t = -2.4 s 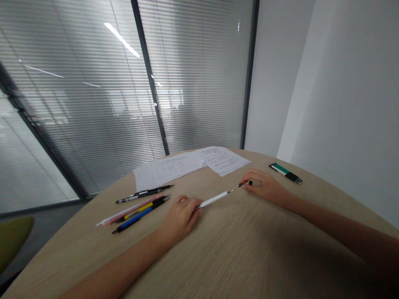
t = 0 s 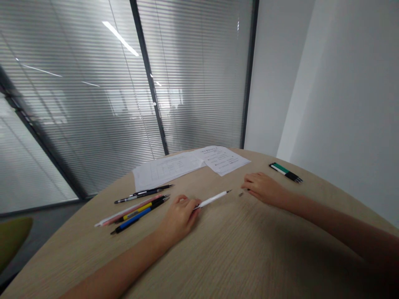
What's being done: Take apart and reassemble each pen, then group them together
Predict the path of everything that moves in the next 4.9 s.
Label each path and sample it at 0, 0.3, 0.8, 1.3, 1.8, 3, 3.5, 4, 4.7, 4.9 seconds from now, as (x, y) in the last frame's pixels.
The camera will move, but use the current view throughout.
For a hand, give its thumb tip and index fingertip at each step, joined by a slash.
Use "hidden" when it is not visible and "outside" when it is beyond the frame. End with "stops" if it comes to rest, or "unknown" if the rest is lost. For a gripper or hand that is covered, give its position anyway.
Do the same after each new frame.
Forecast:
white pen barrel: (211, 200) (211, 200) (212, 200) (212, 200) (215, 203) (211, 209) (206, 201) (207, 202) stops
black rubber pen grip: (250, 187) (250, 187) (238, 185) (239, 188) (235, 194) (225, 206) (218, 198) (220, 199) stops
metal pen tip cone: (241, 194) (241, 194) (241, 194) (241, 194) (241, 194) hidden (237, 194) (233, 197) stops
right hand: (248, 189)/(244, 190) (253, 186)/(248, 187) (244, 185)/(239, 183) (244, 187)/(239, 187) (241, 194)/(235, 191) (234, 204)/(228, 200) (240, 196)/(237, 196) (234, 201)/(233, 198) stops

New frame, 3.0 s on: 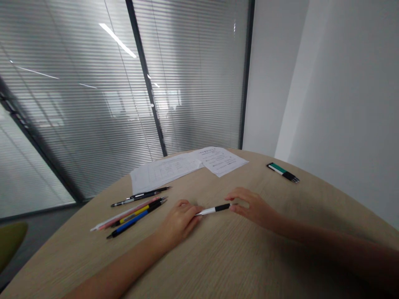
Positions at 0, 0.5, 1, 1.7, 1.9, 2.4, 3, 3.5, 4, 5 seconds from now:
white pen barrel: (209, 211) (203, 203) (204, 204) (205, 205) (205, 206) (206, 210) stops
black rubber pen grip: (222, 208) (215, 200) (217, 201) stops
metal pen tip cone: hidden (235, 195) (231, 198) (230, 199) (229, 200) (230, 203) (230, 203) (231, 199) stops
left hand: (200, 216)/(205, 214) (194, 208)/(197, 207) (194, 207)/(198, 205) (195, 209)/(199, 207) (196, 210)/(200, 208) (198, 214)/(202, 212) (200, 217)/(202, 215) (198, 214)/(201, 213) stops
right hand: (232, 205)/(226, 202) (238, 197)/(235, 197) (232, 202)/(231, 199) (233, 201)/(231, 199) (232, 202)/(230, 200) (232, 204)/(230, 204) (232, 204)/(231, 203) (233, 202)/(231, 200) (231, 206)/(229, 202) (233, 203)/(231, 200)

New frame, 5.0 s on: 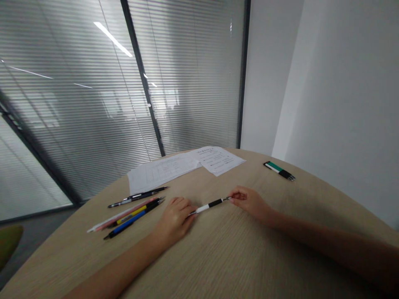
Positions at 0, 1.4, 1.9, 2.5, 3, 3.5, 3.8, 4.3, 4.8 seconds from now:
white pen barrel: (203, 208) (205, 213) (205, 212) (199, 203) (200, 206) (203, 209) (202, 207) (195, 196) (190, 200)
black rubber pen grip: (215, 203) (217, 208) (217, 207) (210, 200) (212, 203) (216, 207) (215, 204) (205, 191) (201, 199)
metal pen tip cone: (228, 199) (228, 204) (227, 203) (233, 194) hidden hidden hidden (237, 196) (237, 196)
thin ink refill: hidden hidden hidden hidden hidden hidden (226, 202) (227, 184) (229, 181)
left hand: (196, 213)/(199, 211) (197, 218)/(201, 216) (198, 217)/(200, 216) (191, 208)/(194, 208) (193, 209)/(195, 209) (195, 211)/(198, 210) (194, 210)/(197, 208) (187, 201)/(190, 202) (181, 205)/(183, 198)
right hand: (230, 202)/(228, 199) (228, 206)/(227, 204) (228, 205)/(227, 203) (234, 195)/(232, 194) (238, 196)/(234, 199) (229, 208)/(227, 207) (231, 201)/(230, 203) (239, 181)/(239, 185) (241, 181)/(240, 186)

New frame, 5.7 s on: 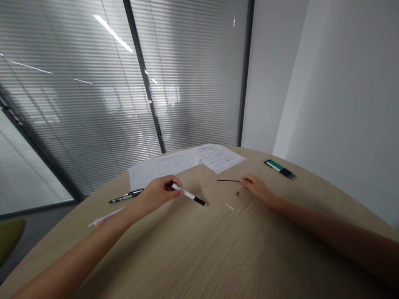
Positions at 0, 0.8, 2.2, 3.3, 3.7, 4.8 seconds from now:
white pen barrel: (188, 194) (198, 198) (201, 202) (204, 206) (204, 206) (190, 191)
black rubber pen grip: (199, 201) (211, 200) (214, 203) (218, 202) (216, 201) (200, 182)
thin ink refill: (229, 180) (223, 193) stops
small white plastic pen insert: (229, 207) (229, 207) (227, 204) (228, 198) hidden hidden
left hand: (184, 192)/(181, 188) (193, 197)/(189, 196) (195, 202)/(191, 202) (198, 211)/(200, 209) (200, 211)/(205, 208) (188, 196)/(189, 197)
right hand: (241, 181)/(240, 184) (243, 192)/(245, 194) (231, 207)/(231, 209) (227, 199)/(228, 201) (229, 203)/(221, 196) (239, 191)/(238, 195)

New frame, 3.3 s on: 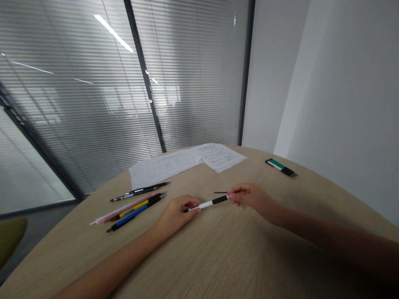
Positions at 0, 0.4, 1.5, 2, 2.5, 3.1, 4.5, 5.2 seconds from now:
white pen barrel: (206, 204) (205, 204) (192, 189) (191, 193) (190, 192) (193, 196) (188, 184) (184, 186)
black rubber pen grip: (219, 200) (217, 200) (201, 181) (202, 188) (200, 187) (205, 193) (196, 174) (179, 175)
thin ink refill: (224, 192) (224, 192) (227, 192) (228, 182) (228, 184) (227, 188) hidden hidden
left hand: (199, 210)/(201, 207) (201, 210)/(207, 207) (189, 195)/(190, 195) (185, 199)/(188, 197) (185, 198)/(187, 198) (187, 201)/(189, 199) (185, 192)/(187, 197) (190, 192)/(190, 192)
right hand: (229, 197)/(229, 199) (230, 201)/(223, 194) (241, 190)/(239, 194) (243, 184)/(241, 186) (242, 184)/(240, 187) (241, 186)/(239, 188) (237, 192)/(235, 194) (237, 190)/(235, 192)

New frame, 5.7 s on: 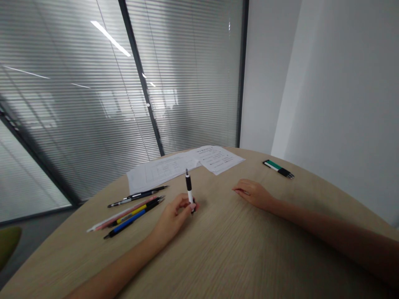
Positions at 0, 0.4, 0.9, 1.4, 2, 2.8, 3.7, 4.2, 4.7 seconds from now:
white pen barrel: (190, 195) (201, 200) (204, 204) (206, 207) (206, 209) (211, 215) (208, 201) stops
black rubber pen grip: (188, 183) (212, 191) (217, 197) (219, 200) (219, 202) (225, 209) (221, 198) (224, 199) (221, 196)
metal pen tip cone: hidden (234, 182) (232, 186) (229, 192) (230, 196) (236, 205) (231, 195) (233, 198) (232, 195)
left hand: (194, 206)/(196, 205) (196, 210)/(200, 206) (197, 212)/(201, 210) (199, 216)/(203, 213) (199, 218)/(205, 213) (203, 220)/(208, 216) (196, 211)/(198, 205) (196, 208)/(197, 206) (194, 205)/(194, 203)
right hand: (236, 191)/(233, 193) (234, 185)/(231, 182) (233, 188)/(231, 187) (231, 194)/(228, 192) (230, 199)/(227, 198) (228, 198)/(238, 215) (229, 199)/(229, 197) (230, 196)/(235, 206) (229, 201)/(229, 195)

